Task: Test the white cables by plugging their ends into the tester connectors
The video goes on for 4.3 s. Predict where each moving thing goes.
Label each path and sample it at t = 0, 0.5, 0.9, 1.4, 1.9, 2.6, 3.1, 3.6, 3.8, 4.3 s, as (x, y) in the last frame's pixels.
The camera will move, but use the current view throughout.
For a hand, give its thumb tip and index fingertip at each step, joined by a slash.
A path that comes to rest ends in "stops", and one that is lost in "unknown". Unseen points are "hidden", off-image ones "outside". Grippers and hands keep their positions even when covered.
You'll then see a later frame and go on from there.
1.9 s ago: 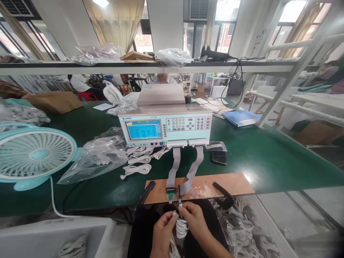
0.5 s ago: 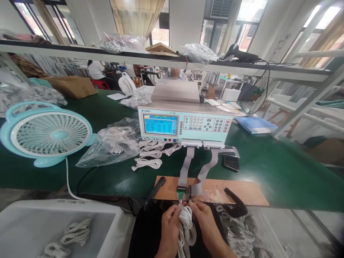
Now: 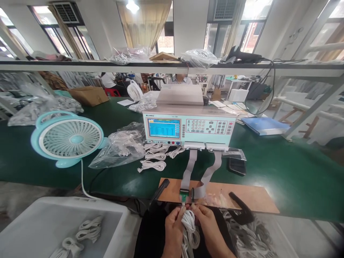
coiled white cable: (186, 248) (188, 248) (189, 254) outside outside outside (192, 256) (194, 229) stops
left hand: (186, 208)/(189, 207) (186, 207)/(189, 211) (188, 202)/(187, 214) (188, 204)/(187, 216) (188, 218)/(190, 236) (207, 252)/(209, 253) (193, 224)/(191, 228) (189, 214)/(190, 215) (190, 215)/(190, 224) (187, 215)/(188, 228)
right hand: (191, 206)/(189, 212) (192, 206)/(189, 212) (192, 208)/(190, 215) (191, 210)/(191, 217) (235, 256)/(233, 250) outside/(205, 242) (197, 247)/(194, 247) (192, 209)/(191, 216) stops

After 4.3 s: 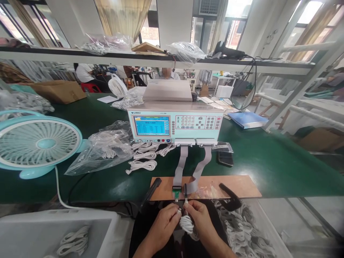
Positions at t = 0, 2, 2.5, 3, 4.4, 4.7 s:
coiled white cable: hidden hidden hidden outside (188, 247) (180, 257)
left hand: (181, 211)/(182, 223) outside outside (109, 247)/(114, 241) (187, 213)/(188, 226) (197, 230)/(192, 240)

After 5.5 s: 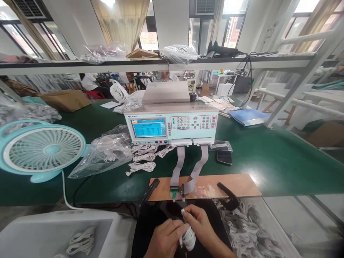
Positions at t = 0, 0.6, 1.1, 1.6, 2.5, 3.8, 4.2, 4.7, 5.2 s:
coiled white cable: (189, 239) (184, 222) (182, 219) (181, 218) (180, 223) hidden hidden hidden hidden
coiled white cable: hidden (166, 250) (164, 248) hidden hidden (177, 250) (185, 227) (184, 222) (182, 222)
left hand: (178, 235)/(191, 224) (179, 210)/(179, 219) (176, 205)/(176, 216) (175, 203)/(177, 214) (178, 204)/(180, 207) (183, 212)/(183, 218) (185, 223)/(185, 218) (177, 209)/(180, 210) (174, 206)/(176, 215)
right hand: (184, 212)/(185, 219) (183, 204)/(183, 210) (181, 202)/(182, 209) (180, 203)/(180, 208) (180, 207)/(182, 215) outside (185, 209)/(183, 217) (185, 206)/(180, 209) (183, 202)/(179, 211)

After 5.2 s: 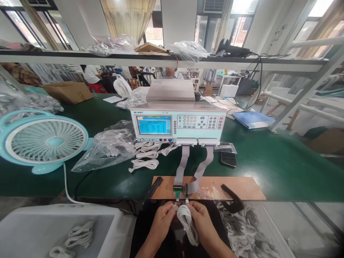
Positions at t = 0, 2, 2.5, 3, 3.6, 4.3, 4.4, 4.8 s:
coiled white cable: (187, 222) hidden (181, 224) (186, 225) (237, 244) hidden hidden hidden
coiled white cable: hidden hidden hidden hidden (189, 251) (196, 257) outside (189, 247)
left hand: (178, 205)/(180, 215) outside unknown

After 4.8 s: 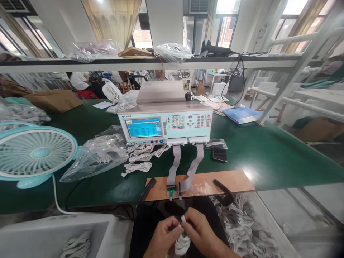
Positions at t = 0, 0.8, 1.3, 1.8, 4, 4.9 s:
coiled white cable: (182, 243) (179, 219) (177, 219) (177, 218) hidden hidden
coiled white cable: hidden (165, 243) (168, 237) (170, 236) (185, 232) (175, 223)
left hand: (183, 225)/(179, 233) (174, 206)/(174, 218) (172, 202)/(174, 212) (172, 202)/(176, 211) unknown
right hand: (185, 223)/(186, 229) (178, 201)/(179, 208) (177, 201)/(176, 207) (177, 200)/(174, 206) (185, 217)/(185, 221) (179, 205)/(179, 211)

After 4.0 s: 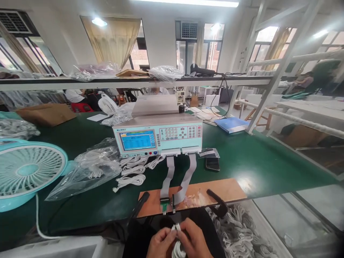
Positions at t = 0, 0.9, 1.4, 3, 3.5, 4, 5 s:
coiled white cable: (178, 249) (168, 239) (165, 235) hidden hidden (163, 234) hidden
right hand: (178, 231)/(178, 237) (171, 218)/(172, 226) (169, 217)/(172, 224) unknown

